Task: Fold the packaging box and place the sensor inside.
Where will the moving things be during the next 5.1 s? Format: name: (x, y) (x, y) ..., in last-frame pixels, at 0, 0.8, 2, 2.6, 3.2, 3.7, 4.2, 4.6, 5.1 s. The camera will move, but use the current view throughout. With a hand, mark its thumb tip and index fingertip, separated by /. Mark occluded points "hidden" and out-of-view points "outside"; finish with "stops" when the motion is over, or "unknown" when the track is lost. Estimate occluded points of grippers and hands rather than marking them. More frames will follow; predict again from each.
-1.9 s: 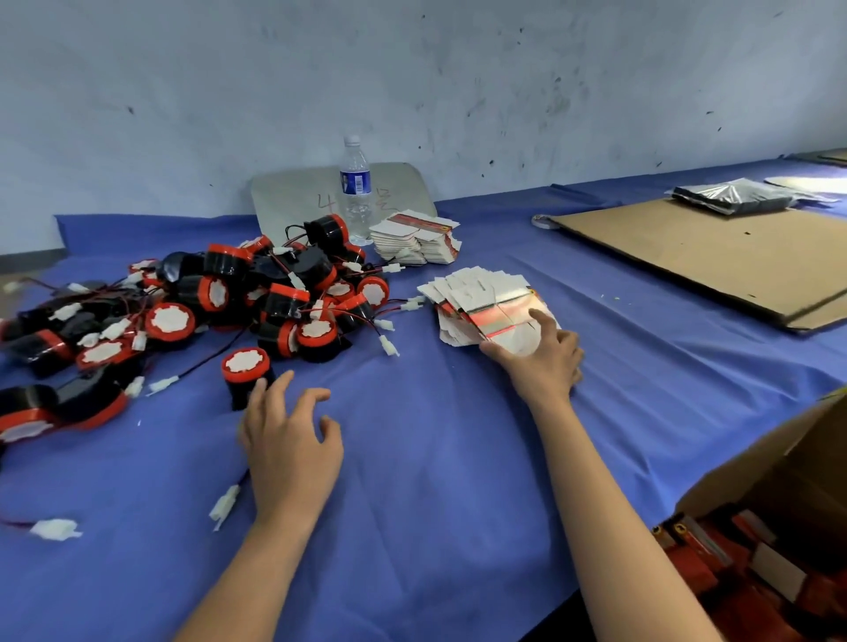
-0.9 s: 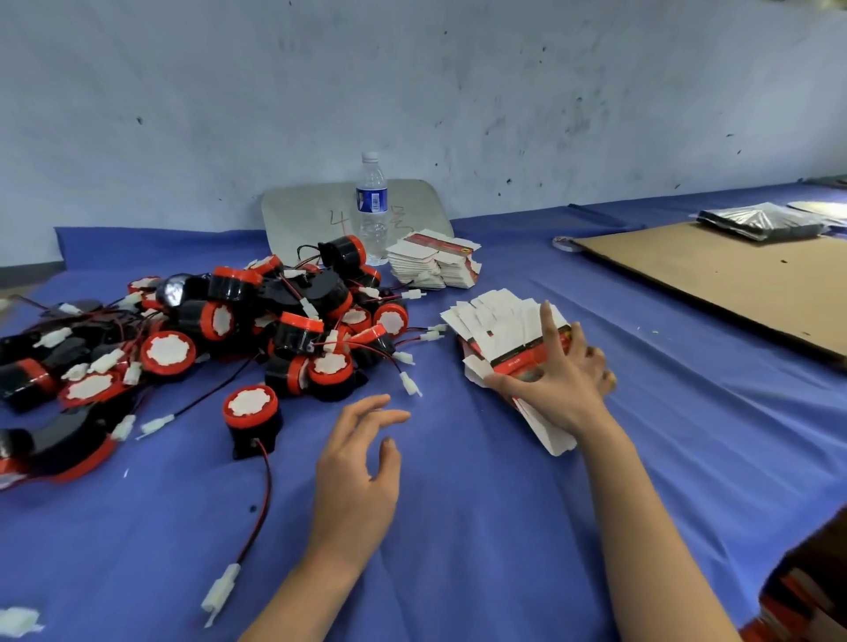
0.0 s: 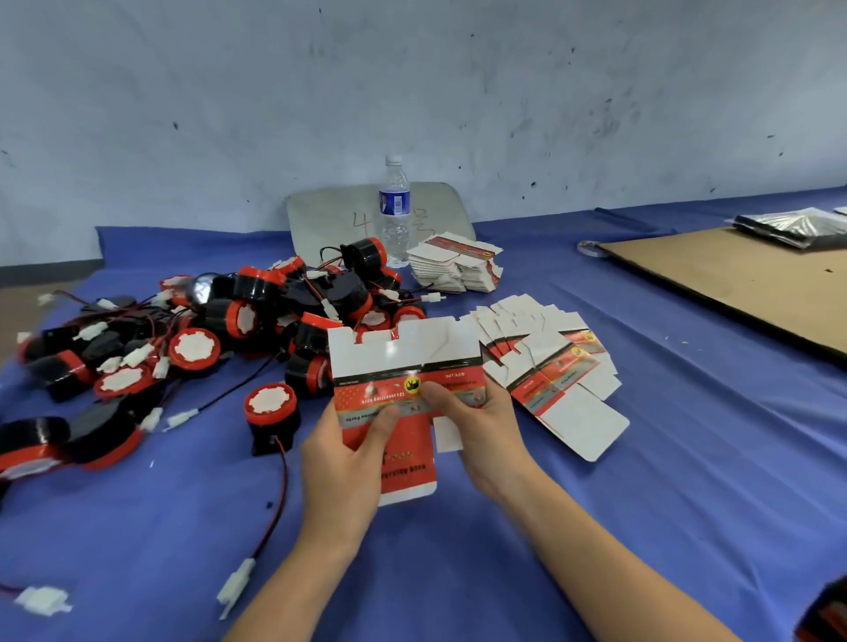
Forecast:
red and white packaging box: (404, 397) (403, 423) (410, 446) (414, 448) (408, 455) (405, 450) (403, 412) (407, 418) (415, 408)
left hand: (396, 409)/(382, 386) (445, 456)/(379, 347) (408, 431)/(398, 357) (416, 433)/(415, 406) (394, 424)/(405, 423) (415, 435)/(400, 395) (446, 450)/(367, 355) (450, 449)/(375, 359) (448, 461)/(370, 353)
right hand: (418, 387)/(419, 373) (419, 384)/(421, 323) (410, 403)/(402, 341) (429, 390)/(416, 341) (406, 401)/(375, 375) (393, 434)/(366, 396) (416, 395)/(407, 358) (412, 406)/(406, 363) (429, 401)/(415, 342)

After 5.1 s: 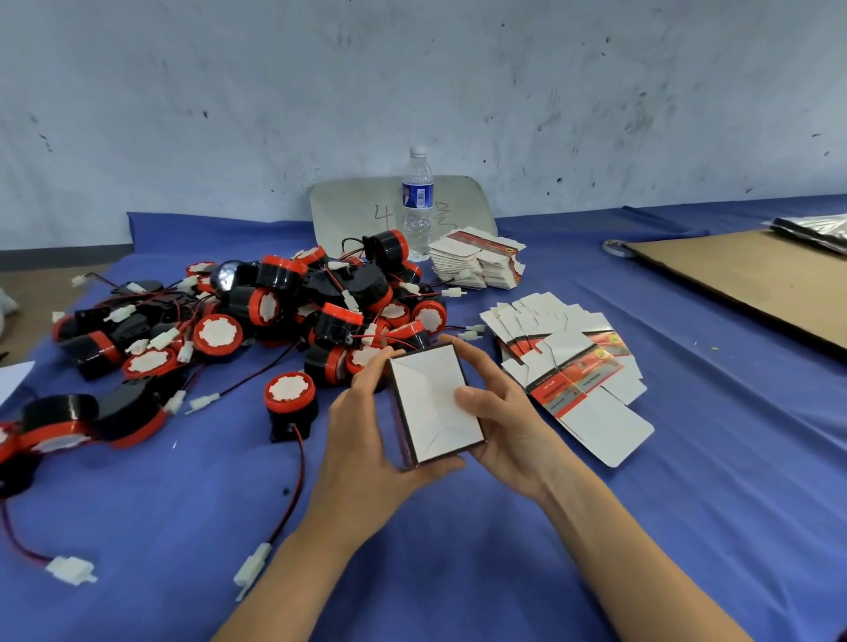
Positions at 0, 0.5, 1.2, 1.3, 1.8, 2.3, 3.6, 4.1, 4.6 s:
red and white packaging box: (434, 404) (447, 380) (424, 407) stops
round red and black sensor with wire: (291, 401) (293, 400) (354, 386) (363, 390) (414, 388) (434, 395) (416, 411) stops
left hand: (466, 458)/(391, 346) (324, 408)/(310, 372) (371, 382)/(332, 368) (378, 388)/(345, 346) (424, 417)/(386, 353) (436, 431)/(400, 364) (423, 437)/(426, 422) stops
right hand: (450, 397)/(436, 336) (426, 434)/(406, 384) (397, 428)/(400, 384) (400, 425)/(397, 406) (458, 385)/(442, 376) (399, 421)/(443, 362) (474, 366)/(478, 368) (442, 417)/(438, 383) (456, 383)/(460, 337)

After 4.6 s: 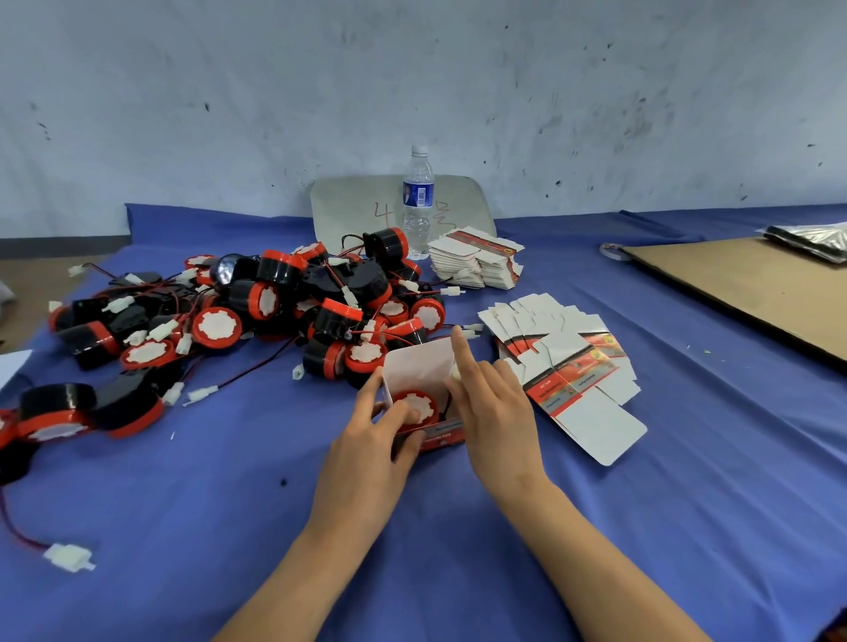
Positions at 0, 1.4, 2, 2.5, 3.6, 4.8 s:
red and white packaging box: (425, 400) (414, 392) (416, 395) (416, 396) (460, 432) (431, 425)
left hand: (421, 428)/(418, 414) (415, 430)/(429, 377) (410, 428)/(426, 373) (408, 432)/(429, 386) (462, 461)/(468, 449) (402, 413)/(407, 394)
right hand: (454, 380)/(459, 334) (426, 404)/(435, 409) (434, 395)/(439, 395) (439, 398)/(439, 393) (475, 343)/(459, 356) (423, 408)/(407, 384)

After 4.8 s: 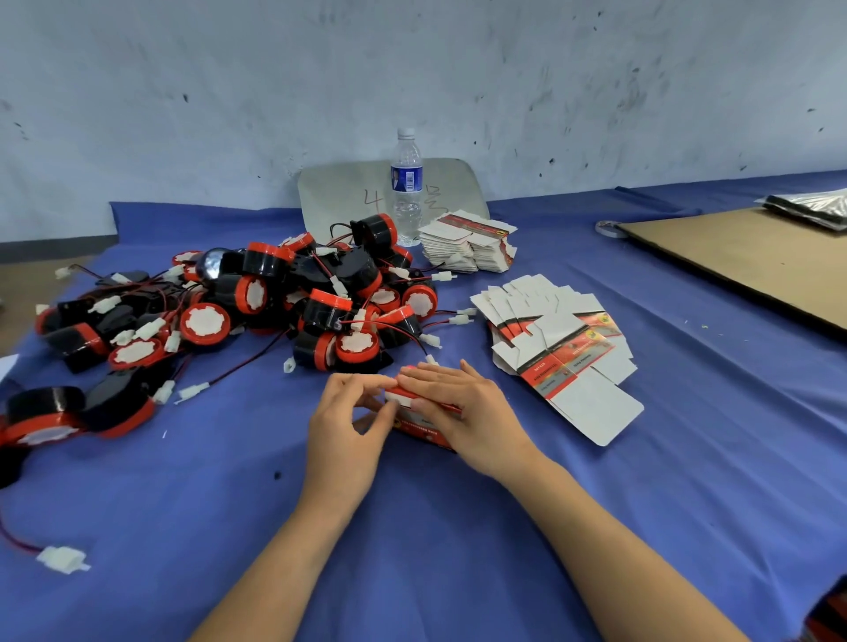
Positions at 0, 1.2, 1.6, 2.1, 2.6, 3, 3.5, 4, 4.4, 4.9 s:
left hand: (394, 402)/(398, 382) (405, 398)/(401, 359) (392, 405)/(395, 353) (376, 403)/(386, 391) (369, 402)/(392, 398) (397, 425)/(403, 390) (409, 424)/(414, 396) (411, 419)/(419, 399) (410, 424)/(418, 399) (407, 423)/(403, 373)
right hand: (415, 396)/(398, 372) (451, 417)/(401, 381) (446, 416)/(397, 385) (429, 418)/(395, 390) (439, 425)/(398, 391) (434, 424)/(400, 381) (451, 412)/(439, 404) (454, 421)/(436, 402) (438, 422)/(420, 384) (422, 437)/(412, 390)

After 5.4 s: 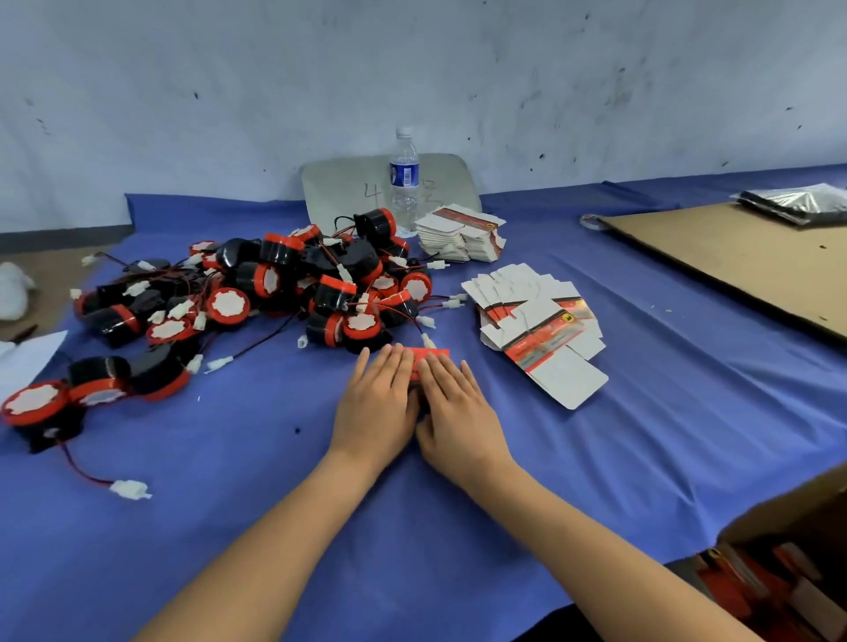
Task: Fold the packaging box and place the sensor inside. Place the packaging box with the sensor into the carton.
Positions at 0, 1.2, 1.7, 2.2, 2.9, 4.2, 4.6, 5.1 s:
red and white packaging box: (421, 367) (446, 388) (567, 475) (749, 606) (749, 606) hidden hidden hidden
red and white packaging box: (547, 345) (547, 345) (547, 345) (547, 345) (445, 303) (415, 357) (423, 354) (438, 350)
left hand: (410, 389)/(402, 353) (446, 420)/(435, 348) (424, 407)/(439, 350) (426, 405)/(436, 346) (374, 341)/(393, 327) (383, 364)/(367, 345) (412, 383)/(412, 380) (427, 378)/(396, 328)
right hand: (424, 405)/(423, 352) (435, 394)/(461, 350) unknown

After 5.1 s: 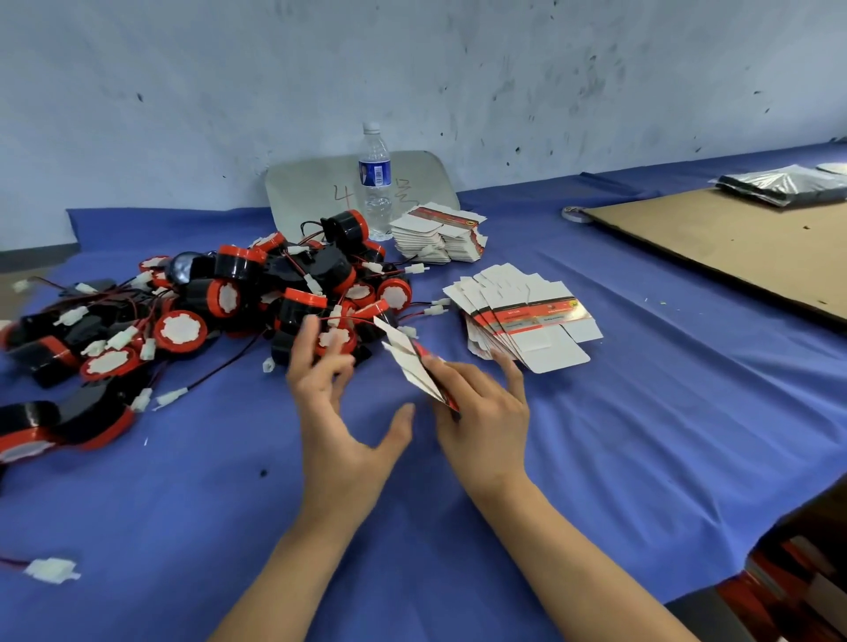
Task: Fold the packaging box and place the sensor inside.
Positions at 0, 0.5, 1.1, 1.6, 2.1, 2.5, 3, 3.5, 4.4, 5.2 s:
red and white packaging box: (421, 368) (407, 373) (405, 391) (397, 412) (410, 417) (411, 432) (402, 426) (410, 397) (411, 393) (412, 378)
left hand: (409, 404)/(369, 349) (422, 418)/(369, 335) (384, 390)/(365, 317) (377, 379)/(406, 394) (404, 407)/(415, 380) (395, 405)/(414, 392) (419, 412)/(398, 387) (439, 443)/(379, 335) (430, 428)/(377, 338) (371, 398)/(376, 351)
right hand: (448, 376)/(434, 348) (391, 417)/(433, 325) (380, 428)/(422, 322) (384, 414)/(407, 332) (420, 400)/(410, 333) (419, 376)/(408, 333) (403, 395)/(387, 351) (416, 393)/(415, 334) (426, 393)/(413, 331) (402, 424)/(403, 333)

